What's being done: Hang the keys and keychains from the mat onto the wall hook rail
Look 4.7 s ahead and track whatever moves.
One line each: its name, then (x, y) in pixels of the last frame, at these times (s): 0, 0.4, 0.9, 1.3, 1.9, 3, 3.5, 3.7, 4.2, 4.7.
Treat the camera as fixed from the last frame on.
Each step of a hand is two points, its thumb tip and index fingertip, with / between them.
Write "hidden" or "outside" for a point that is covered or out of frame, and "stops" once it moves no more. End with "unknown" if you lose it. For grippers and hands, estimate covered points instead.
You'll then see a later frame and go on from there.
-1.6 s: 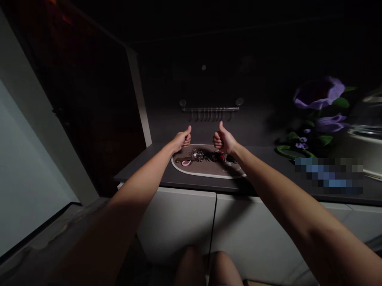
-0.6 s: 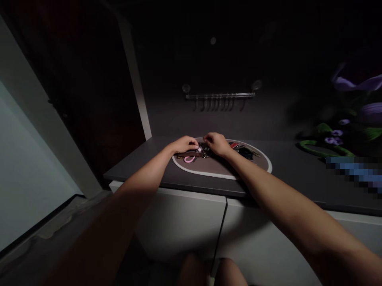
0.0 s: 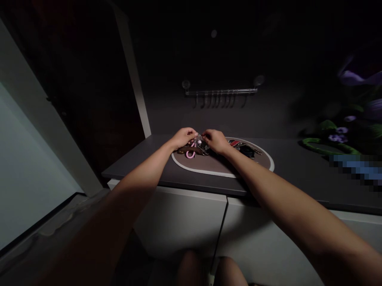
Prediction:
pink loop keychain: (193, 150) (194, 139) (192, 138) (194, 139) (194, 119) (192, 114) stops
brown strap keychain: (184, 151) (184, 151) (184, 151) (184, 151) (184, 151) (184, 151) (184, 151) (184, 151) (199, 152) (197, 151)
left hand: (199, 134)/(197, 137) (196, 124)/(194, 127) (198, 122)/(197, 125) (199, 125)/(198, 126) (184, 122)/(186, 126) (183, 124)/(187, 128) (193, 129)/(193, 132) (200, 135)/(199, 135) (204, 153)/(207, 149) (205, 144)/(205, 144)
right hand: (204, 137)/(201, 136) (203, 133)/(201, 130) (200, 130)/(199, 129) (200, 129)/(200, 131) (201, 110)/(203, 113) (198, 108)/(197, 108) unknown

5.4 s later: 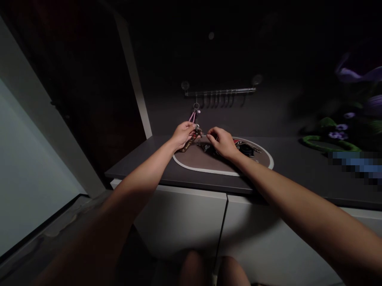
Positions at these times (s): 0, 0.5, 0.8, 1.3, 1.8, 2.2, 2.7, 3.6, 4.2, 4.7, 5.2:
brown strap keychain: (192, 138) (193, 140) (194, 140) (197, 144) (207, 140) (207, 141) (207, 142) (202, 116) stops
left hand: (197, 124)/(196, 126) (199, 124)/(198, 127) (200, 125)/(199, 127) (203, 128)/(200, 128) (203, 129)/(201, 129) (205, 130)/(206, 126) (205, 129)/(205, 130) (191, 124)/(194, 131) stops
right hand: (209, 135)/(207, 135) (205, 136)/(204, 134) (207, 132)/(206, 132) (204, 135)/(205, 135) (212, 127)/(211, 129) (209, 128)/(209, 130) (208, 131)/(208, 132) (204, 105)/(204, 107) (204, 101)/(205, 102) (202, 101)/(204, 104) (207, 106)/(206, 107)

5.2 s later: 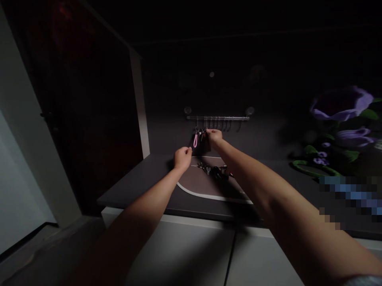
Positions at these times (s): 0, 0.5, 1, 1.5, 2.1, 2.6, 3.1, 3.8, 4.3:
small key set on a ring: hidden (203, 168) (203, 168) (205, 170) (205, 167) (206, 163) (209, 161) (214, 156) (212, 137)
left hand: (191, 147)/(193, 153) (196, 153)/(197, 156) (205, 160)/(207, 160) (205, 166)/(207, 167) (206, 159)/(207, 161) (205, 154)/(207, 156) (207, 153)/(209, 155) (204, 152)/(205, 154) (201, 152)/(202, 155)
right hand: (206, 129)/(205, 131) (206, 136)/(207, 138) (214, 156)/(212, 154) (213, 163)/(209, 162) (211, 164)/(208, 162) (210, 160)/(207, 159) (211, 155)/(211, 156) (215, 149)/(216, 150) (213, 130)/(213, 131)

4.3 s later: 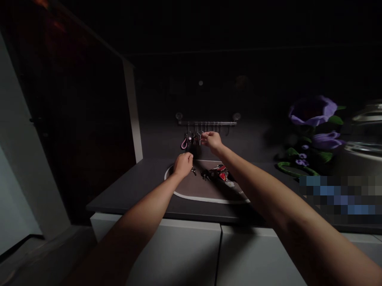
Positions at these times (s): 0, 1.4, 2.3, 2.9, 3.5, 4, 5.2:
small key set on a ring: (201, 141) (199, 140) (193, 139) (193, 139) (193, 139) hidden hidden
ring of metal keys: (194, 172) (194, 172) (194, 172) (191, 171) (193, 169) (195, 164) (201, 162)
left hand: (191, 156)/(193, 158) (187, 154)/(188, 156) (188, 164)/(191, 161) (190, 165)/(191, 165) (191, 157)/(193, 160) (193, 155)/(194, 156) (192, 154)/(193, 156)
right hand: (203, 135)/(202, 135) (201, 135)/(200, 135) (199, 166)/(197, 166) (198, 168)/(196, 167) (199, 165)/(197, 164) (198, 159)/(195, 158) (201, 155)/(202, 157)

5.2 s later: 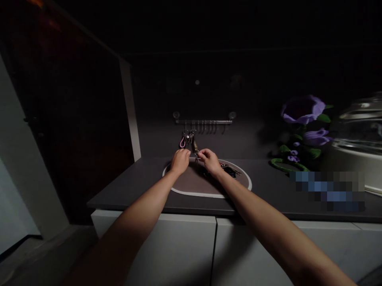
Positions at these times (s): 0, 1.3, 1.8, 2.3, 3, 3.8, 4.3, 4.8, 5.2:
ring of metal keys: (197, 160) (196, 136) stops
black key fob: hidden (202, 170) (202, 170) (202, 170) (202, 170) (197, 169) (197, 164) (196, 157) (196, 159)
left hand: (189, 152)/(190, 154) (190, 154)/(191, 157) (190, 154)/(192, 157) (192, 155)/(194, 157) (198, 165)/(201, 163) (203, 173)/(204, 170) (196, 160)/(195, 166) (192, 153)/(194, 160) (193, 152)/(194, 156)
right hand: (198, 153)/(199, 154) (198, 129)/(197, 129) unknown

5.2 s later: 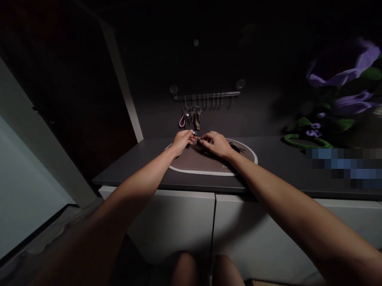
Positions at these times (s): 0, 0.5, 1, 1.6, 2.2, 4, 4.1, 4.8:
black key fob: (198, 137) (200, 136) (202, 136) (206, 136) (206, 122) (205, 115) (203, 112) (203, 112)
left hand: (194, 129)/(195, 134) (195, 130)/(197, 134) (194, 134)/(195, 137) (201, 138)/(202, 142) (200, 138)/(201, 141) (200, 139)/(200, 141) (200, 140)/(201, 141) (201, 147)/(205, 146)
right hand: (201, 141)/(201, 140) (203, 139)/(202, 138) (206, 133)/(203, 133) (209, 131)/(206, 129) (208, 118)/(209, 119) (207, 108)/(207, 109) unknown

